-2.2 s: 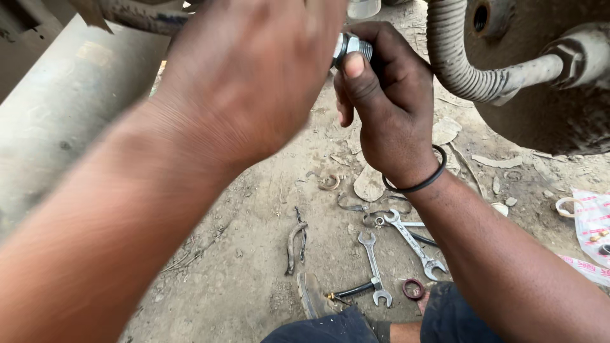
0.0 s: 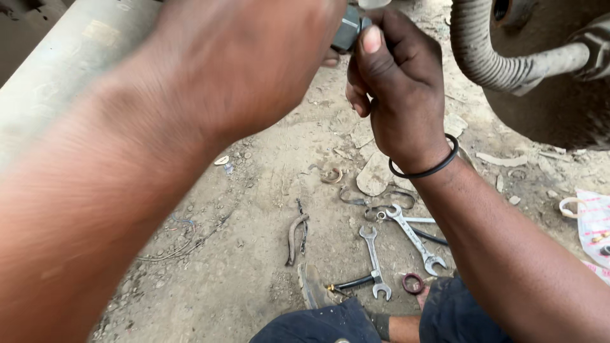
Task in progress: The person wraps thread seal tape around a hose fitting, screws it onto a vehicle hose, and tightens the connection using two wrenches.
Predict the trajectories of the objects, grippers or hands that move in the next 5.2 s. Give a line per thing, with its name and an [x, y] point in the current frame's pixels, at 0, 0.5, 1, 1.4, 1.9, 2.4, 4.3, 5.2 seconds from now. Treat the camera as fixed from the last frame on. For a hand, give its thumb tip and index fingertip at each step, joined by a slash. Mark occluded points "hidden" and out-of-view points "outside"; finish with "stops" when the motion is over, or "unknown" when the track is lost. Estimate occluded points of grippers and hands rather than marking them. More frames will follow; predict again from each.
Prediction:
double open-ended wrench: [375, 263] [375, 263] [375, 263] [375, 263] [375, 263] [375, 263] [321, 242] [330, 224]
offset ring wrench: [342, 340] [342, 340] [342, 340] [342, 340] [342, 340] hidden hidden [390, 162]
short black hose piece with nut: [355, 283] [355, 283] [355, 283] [355, 283] [361, 282] [374, 302] stops
right hand: [374, 31]/[345, 39] [379, 36]/[351, 41] [372, 100]/[362, 104] [389, 267]/[389, 256] [373, 297]/[376, 288] [413, 248]/[414, 248] unknown

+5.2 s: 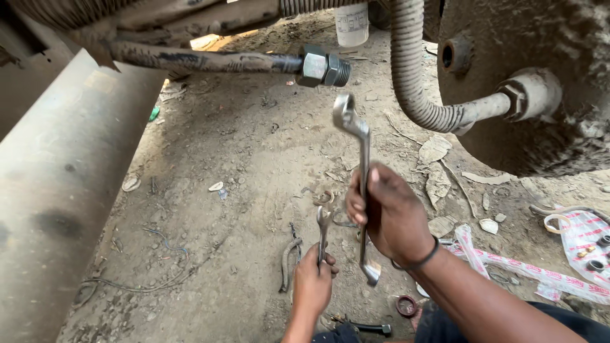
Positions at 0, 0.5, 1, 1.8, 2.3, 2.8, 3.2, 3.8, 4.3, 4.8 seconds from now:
threaded metal hose fitting: [337, 71] [337, 71] [337, 71] [351, 62] [353, 68] [368, 60] [372, 56] [372, 56] [374, 52] [386, 44]
double open-ended wrench: [321, 248] [270, 247] [317, 196] [320, 188] [318, 171] [316, 164] [326, 166] [323, 166] [327, 162] [331, 160]
offset ring wrench: [364, 191] [353, 163] [336, 135] [336, 131] [334, 142] [340, 141] [344, 135] [344, 138] [347, 135] [358, 134]
left hand: [322, 262]/[328, 250] [277, 260]/[269, 217] [330, 222]/[331, 178] [334, 188]/[330, 154] [328, 165]/[324, 130] [327, 172]/[318, 132] [335, 165]/[329, 130] [335, 164]/[340, 138] [336, 162]/[336, 129] [343, 162]/[347, 135]
right hand: [372, 176]/[360, 188] [380, 129]/[352, 165] [364, 109]/[327, 127] [363, 103]/[325, 120] [364, 108]/[326, 130] [316, 174]/[306, 169] [340, 160]/[320, 161] [347, 153]/[320, 162] [349, 145]/[326, 157] [353, 137]/[331, 155]

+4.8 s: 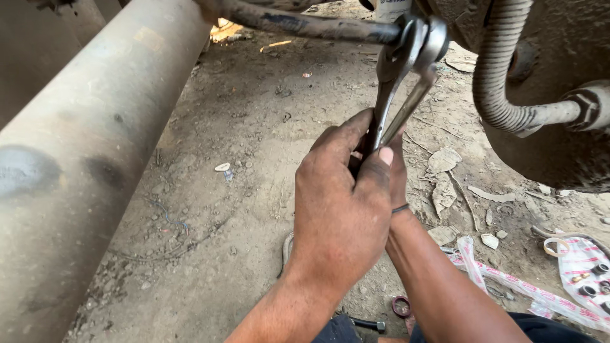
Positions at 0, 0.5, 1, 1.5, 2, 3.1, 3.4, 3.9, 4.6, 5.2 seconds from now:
threaded metal hose fitting: [438, 43] [440, 41] [445, 37] [434, 44] [437, 50] [426, 64] [433, 63] [425, 63] [419, 70] [416, 64]
double open-ended wrench: [374, 149] [378, 149] [377, 152] [373, 151] [372, 183] [378, 181] [384, 183] [380, 185] [368, 177] [371, 173]
offset ring wrench: [394, 129] [395, 128] [398, 129] [394, 130] [415, 99] [409, 101] [414, 105] [410, 106] [391, 142] [395, 125]
left hand: [383, 153]/[387, 127] [389, 157]/[393, 132] [388, 156]/[391, 126] [382, 157]/[385, 132] [402, 95]/[377, 87] [382, 32]/[406, 67] [383, 31]/[410, 69] [378, 31]/[402, 69] [377, 33]/[387, 86] [381, 37]/[392, 83]
right hand: [379, 134]/[354, 149] [374, 139]/[357, 145] [374, 139]/[365, 143] [385, 151]/[359, 154] [365, 160]/[358, 143] [346, 167]/[338, 161] [359, 161]/[354, 156] [372, 147]/[361, 159] [356, 151]/[346, 172] [338, 160]/[340, 165]

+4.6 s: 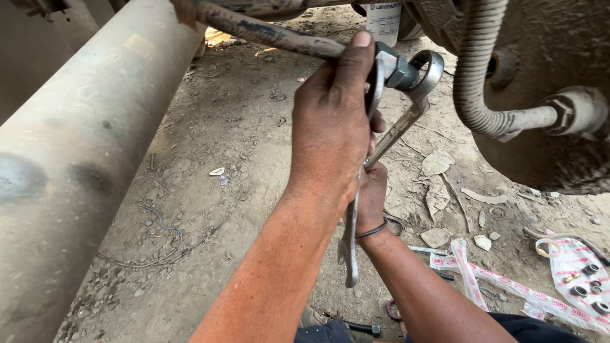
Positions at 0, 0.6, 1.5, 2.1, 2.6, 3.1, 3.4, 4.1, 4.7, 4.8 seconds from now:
threaded metal hose fitting: [406, 76] [402, 70] [404, 68] [407, 56] [409, 53] [411, 54] [407, 55] [403, 71] [410, 56] [409, 58]
double open-ended wrench: [358, 181] [361, 177] [360, 177] [359, 173] [360, 170] [366, 170] [366, 167] [350, 174] [338, 155] [341, 157]
offset ring wrench: [383, 146] [386, 129] [393, 115] [395, 107] [395, 107] [397, 112] [395, 112] [377, 149] [393, 166] [391, 169]
left hand: [364, 40]/[376, 91] [368, 44]/[381, 88] [375, 49]/[388, 88] [393, 66]/[391, 95] [396, 65]/[394, 87] [411, 80]/[401, 91] [411, 77]/[393, 88] [365, 195]/[358, 200] [355, 152]/[344, 172] [358, 152]/[348, 175]
right hand: [349, 155]/[339, 175] [331, 164]/[333, 169] [328, 161]/[334, 160] [324, 164]/[332, 171] [327, 157]/[332, 160] [326, 162]/[339, 163] [328, 162]/[336, 158] [344, 164]/[340, 184] [361, 196]/[364, 212] [373, 203]/[363, 220]

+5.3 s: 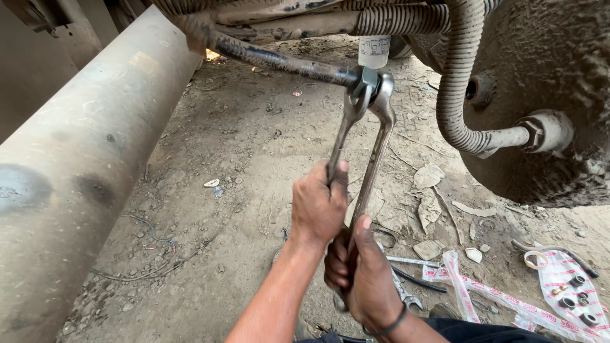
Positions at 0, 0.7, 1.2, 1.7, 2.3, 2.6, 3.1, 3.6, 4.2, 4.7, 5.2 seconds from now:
threaded metal hose fitting: [380, 86] [399, 62] [387, 73] [379, 72] [372, 69] [379, 66] [380, 74] [384, 66] [389, 68] [389, 70] [387, 61]
worn dark hose with hex nut: [289, 64] [294, 52] [294, 52] [285, 55] [281, 54] [289, 51] [286, 54] [286, 54] [293, 53] [296, 59] [305, 56]
double open-ended wrench: [333, 170] [328, 168] [347, 195] [333, 156] [330, 155] [321, 136] [328, 192] [353, 177] [359, 168] [359, 174] [353, 159]
offset ring wrench: [366, 191] [401, 187] [367, 171] [363, 172] [363, 178] [387, 187] [379, 178] [367, 155] [364, 142] [372, 142] [371, 153]
left hand: [341, 160]/[340, 187] [338, 160]/[331, 174] [361, 198]/[356, 227] [350, 157]/[340, 180] [346, 166]/[337, 191] [336, 133]/[327, 151] [345, 191]/[336, 210] [364, 184]/[364, 230] [376, 176]/[374, 221] [375, 179]/[379, 205] [370, 171]/[357, 179]
right hand: [374, 219]/[348, 259] [408, 230]/[384, 277] [345, 204]/[332, 220] [359, 203]/[334, 238] [371, 208]/[350, 249] [400, 219]/[381, 270] [386, 211]/[368, 252] [348, 203]/[330, 213] [362, 184]/[341, 190] [366, 197]/[349, 207] [355, 198]/[335, 213]

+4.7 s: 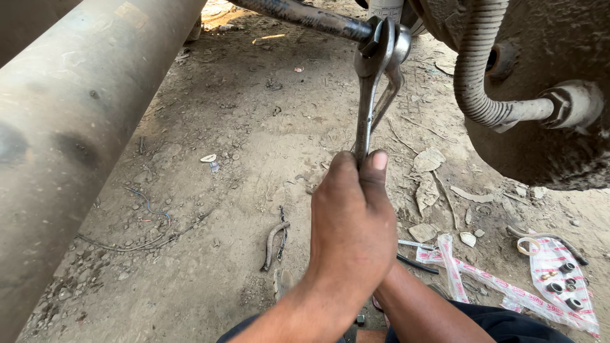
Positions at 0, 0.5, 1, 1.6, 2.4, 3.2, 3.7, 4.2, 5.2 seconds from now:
threaded metal hose fitting: [399, 41] [398, 31] [392, 30] [402, 30] [383, 46] [375, 41] [374, 41] [375, 38] [382, 44]
worn dark hose with hex nut: [300, 15] [310, 15] [319, 15] [313, 14] [289, 18] [289, 18] [287, 16] [307, 21] [300, 16]
double open-ended wrench: [361, 151] [356, 135] [339, 124] [327, 98] [340, 168] [345, 153] [327, 134] [330, 143] [320, 99]
offset ring wrench: [376, 119] [374, 130] [378, 156] [410, 180] [365, 152] [359, 135] [352, 149] [360, 153] [391, 182]
left hand: [378, 155]/[380, 183] [372, 148]/[359, 157] [354, 128]/[340, 140] [335, 103]/[324, 101] [354, 170]/[349, 202] [368, 150]/[363, 182] [343, 126]/[336, 154] [347, 140]/[336, 160] [329, 96]/[313, 94]
right hand: [366, 176]/[348, 185] [355, 176]/[333, 192] [389, 181]/[368, 228] [423, 180]/[411, 250] [355, 189]/[332, 205] [322, 205]/[333, 191] [356, 177]/[333, 212] [362, 181]/[330, 204] [407, 193]/[386, 245]

